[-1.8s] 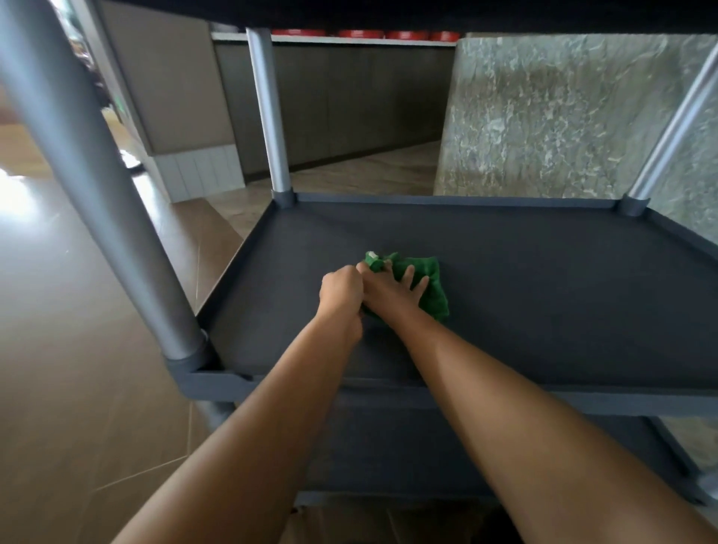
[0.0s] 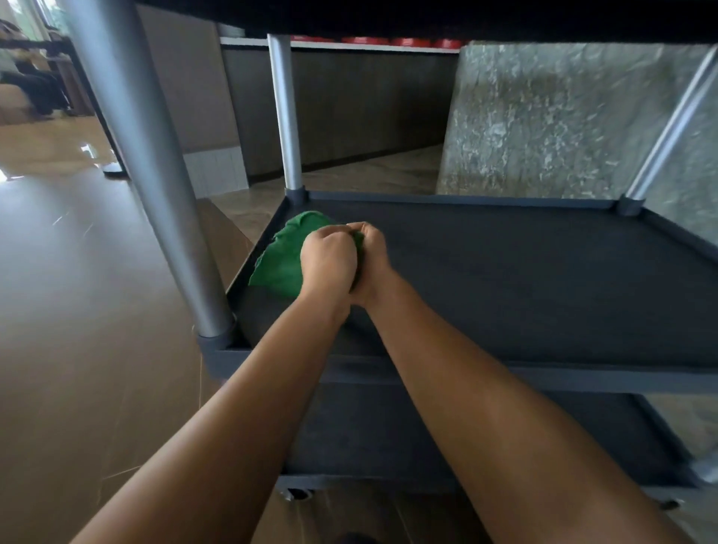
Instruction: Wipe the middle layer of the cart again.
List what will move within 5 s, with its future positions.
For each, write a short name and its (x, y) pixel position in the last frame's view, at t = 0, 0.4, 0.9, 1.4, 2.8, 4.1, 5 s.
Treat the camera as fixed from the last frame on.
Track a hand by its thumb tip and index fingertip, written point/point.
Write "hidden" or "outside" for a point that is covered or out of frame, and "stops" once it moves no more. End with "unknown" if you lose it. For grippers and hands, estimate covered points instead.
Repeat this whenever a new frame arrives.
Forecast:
green cleaning cloth: (292, 254) (475, 253) (709, 260) outside (707, 319) (510, 306) (381, 315)
left hand: (360, 246)/(376, 232) (470, 239)/(476, 221) (676, 240)/(692, 228) outside (674, 299)/(674, 289) (423, 275)/(431, 266) (304, 285)/(310, 269)
right hand: (356, 227)/(330, 238) (498, 220)/(462, 224) outside/(668, 228) outside (681, 283)/(647, 284) (473, 274)/(479, 279) unknown

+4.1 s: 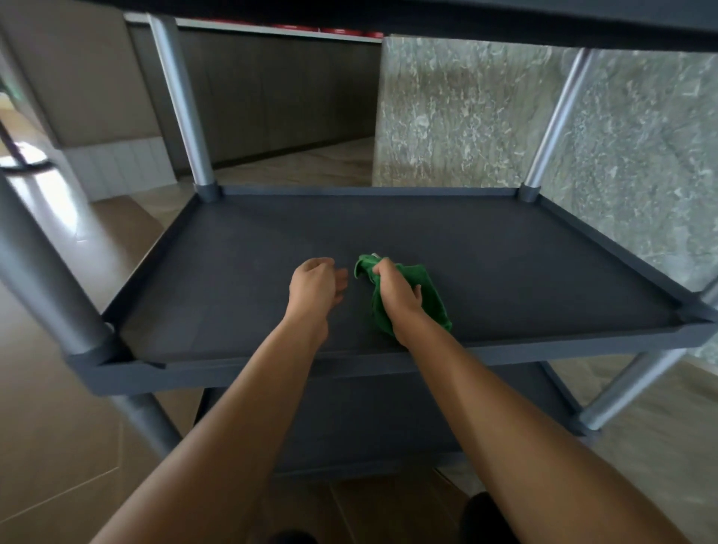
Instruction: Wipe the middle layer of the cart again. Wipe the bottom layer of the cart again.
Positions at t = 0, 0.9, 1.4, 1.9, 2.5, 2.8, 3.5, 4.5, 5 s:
green cleaning cloth: (408, 294) (281, 313) (192, 326) (230, 322) (363, 293) (406, 326) (428, 465) (369, 477) (368, 471)
left hand: (325, 269)/(335, 260) (196, 288)/(205, 270) (140, 256)/(167, 250) (157, 261)/(195, 265) (324, 265)/(322, 266) (367, 323)/(352, 296) (391, 439)/(385, 405) (333, 450)/(348, 442) (341, 465)/(346, 444)

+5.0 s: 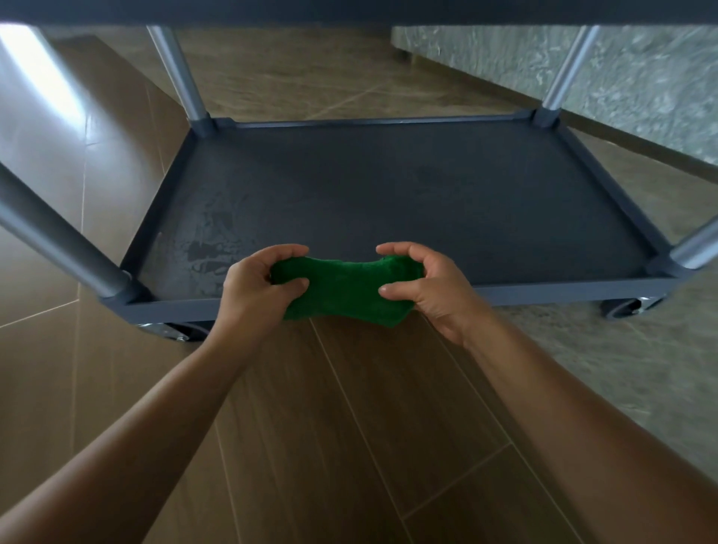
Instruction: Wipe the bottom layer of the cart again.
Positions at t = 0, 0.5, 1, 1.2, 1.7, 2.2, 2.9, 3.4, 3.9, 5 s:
green cleaning cloth: (344, 288) (330, 294) (272, 263) (262, 258) (257, 264) (249, 275) (257, 271) (261, 280) (262, 281) (243, 259)
left hand: (305, 280)/(309, 248) (286, 279)/(285, 257) (226, 243)/(220, 242) (210, 229)/(207, 227) (215, 238)/(209, 232) (205, 260)/(198, 245) (199, 280)/(199, 262) (202, 300)/(207, 274) (187, 297)/(204, 274) (200, 284)/(179, 252)
right hand: (377, 292)/(376, 252) (354, 295)/(353, 277) (303, 258)/(304, 249) (297, 242)/(299, 236) (282, 251)/(292, 244) (277, 264)/(288, 258) (223, 312)/(205, 271) (234, 320)/(211, 282) (234, 319)/(212, 285) (224, 278)/(203, 260)

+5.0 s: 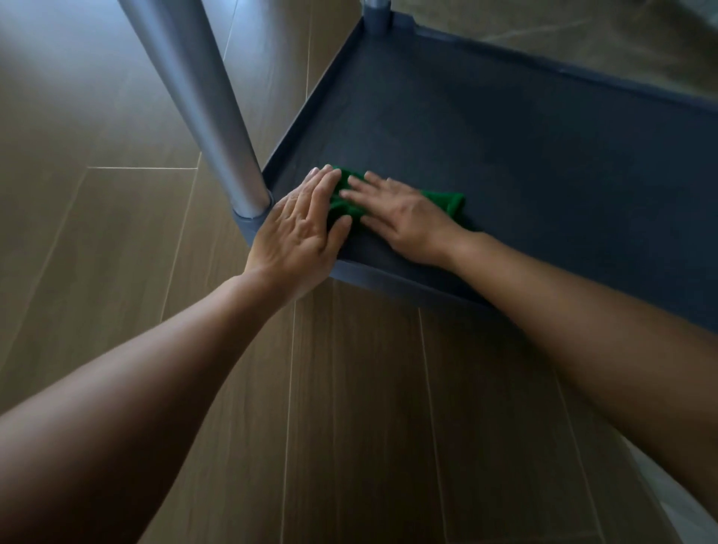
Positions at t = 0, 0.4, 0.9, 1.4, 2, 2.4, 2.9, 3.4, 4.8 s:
green cleaning cloth: (390, 200) (368, 186) (340, 180) (335, 166) (350, 206) (357, 138) (423, 242) (464, 222) (477, 168)
left hand: (342, 214)/(330, 166) (354, 219)/(337, 165) (358, 216)/(333, 162) (363, 223)/(336, 165) (368, 226)/(337, 163) (366, 221)/(341, 163) (362, 212)/(340, 171) (442, 210)/(424, 166) (452, 211)/(435, 177)
right hand: (362, 214)/(345, 184) (347, 195)/(331, 166) (314, 201)/(298, 170) (324, 174)/(303, 144) (322, 225)/(304, 189) (341, 139)/(331, 114) (415, 260)/(388, 231) (440, 229)/(421, 199) (468, 171)/(452, 143)

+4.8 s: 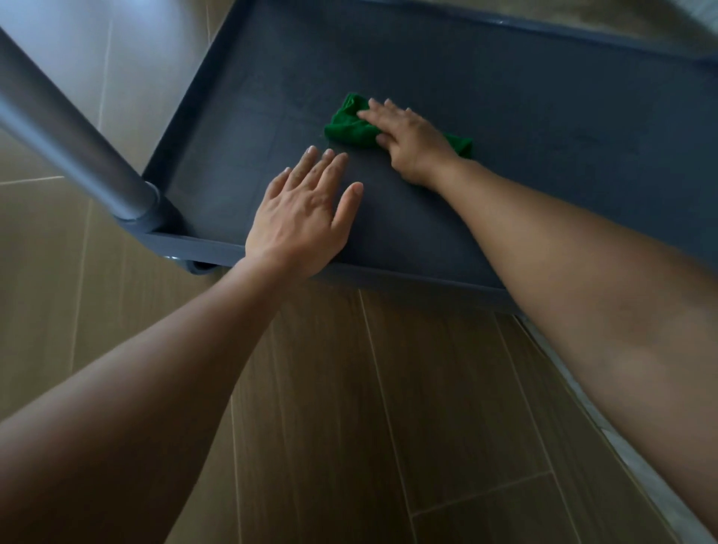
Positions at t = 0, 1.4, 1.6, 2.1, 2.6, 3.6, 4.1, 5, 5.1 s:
green cleaning cloth: (390, 132) (421, 218) (425, 219) (471, 245) (491, 201) (513, 221) (514, 174) (519, 172) (525, 178)
left hand: (356, 182)/(340, 147) (343, 180)/(325, 151) (351, 183)/(327, 148) (438, 198)/(413, 160) (493, 209)/(451, 169) (507, 208)/(461, 167) (507, 204)/(461, 162) (517, 209)/(472, 157) (526, 214)/(489, 152)
right hand: (382, 136)/(361, 109) (424, 235)/(383, 202) (425, 239)/(386, 200) (477, 265)/(425, 234) (497, 220)/(453, 191) (529, 232)/(485, 201) (524, 195)/(488, 161) (540, 191)/(499, 154) (548, 198)/(508, 160)

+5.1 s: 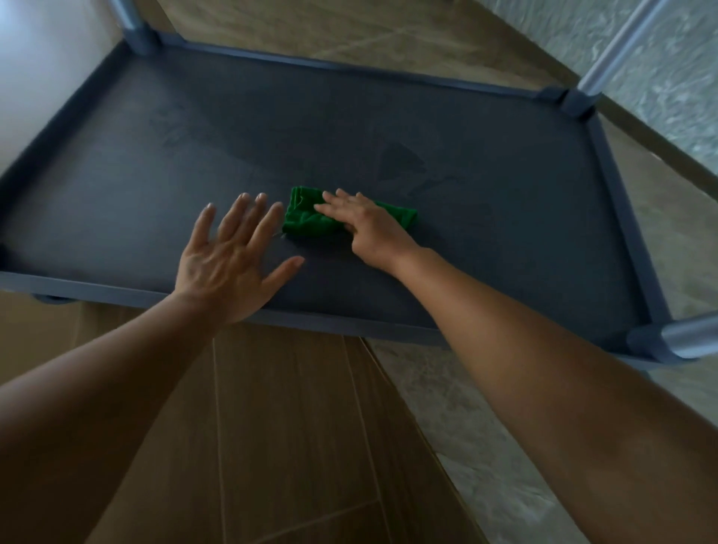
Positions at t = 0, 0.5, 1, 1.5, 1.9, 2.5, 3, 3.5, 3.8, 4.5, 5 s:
green cleaning cloth: (342, 215) (379, 231) (410, 254) (409, 297) (405, 219) (412, 271) (413, 227) (416, 249) (416, 289) (418, 242) (476, 306)
left hand: (296, 252)/(273, 196) (358, 272)/(351, 209) (374, 258)/(367, 210) (373, 258)/(367, 218) (376, 260)/(365, 218) (363, 253)/(355, 215) (368, 259)/(361, 220) (362, 254)/(354, 219) (362, 256)/(355, 221) (359, 252)/(350, 221) (381, 274)/(376, 235)
right hand: (367, 232)/(324, 200) (387, 248)/(351, 212) (417, 275)/(382, 243) (422, 312)/(385, 291) (424, 239)/(383, 206) (430, 291)/(387, 266) (442, 239)/(397, 206) (436, 268)/(395, 239) (449, 309)/(394, 278) (446, 268)/(398, 235) (513, 331)/(464, 301)

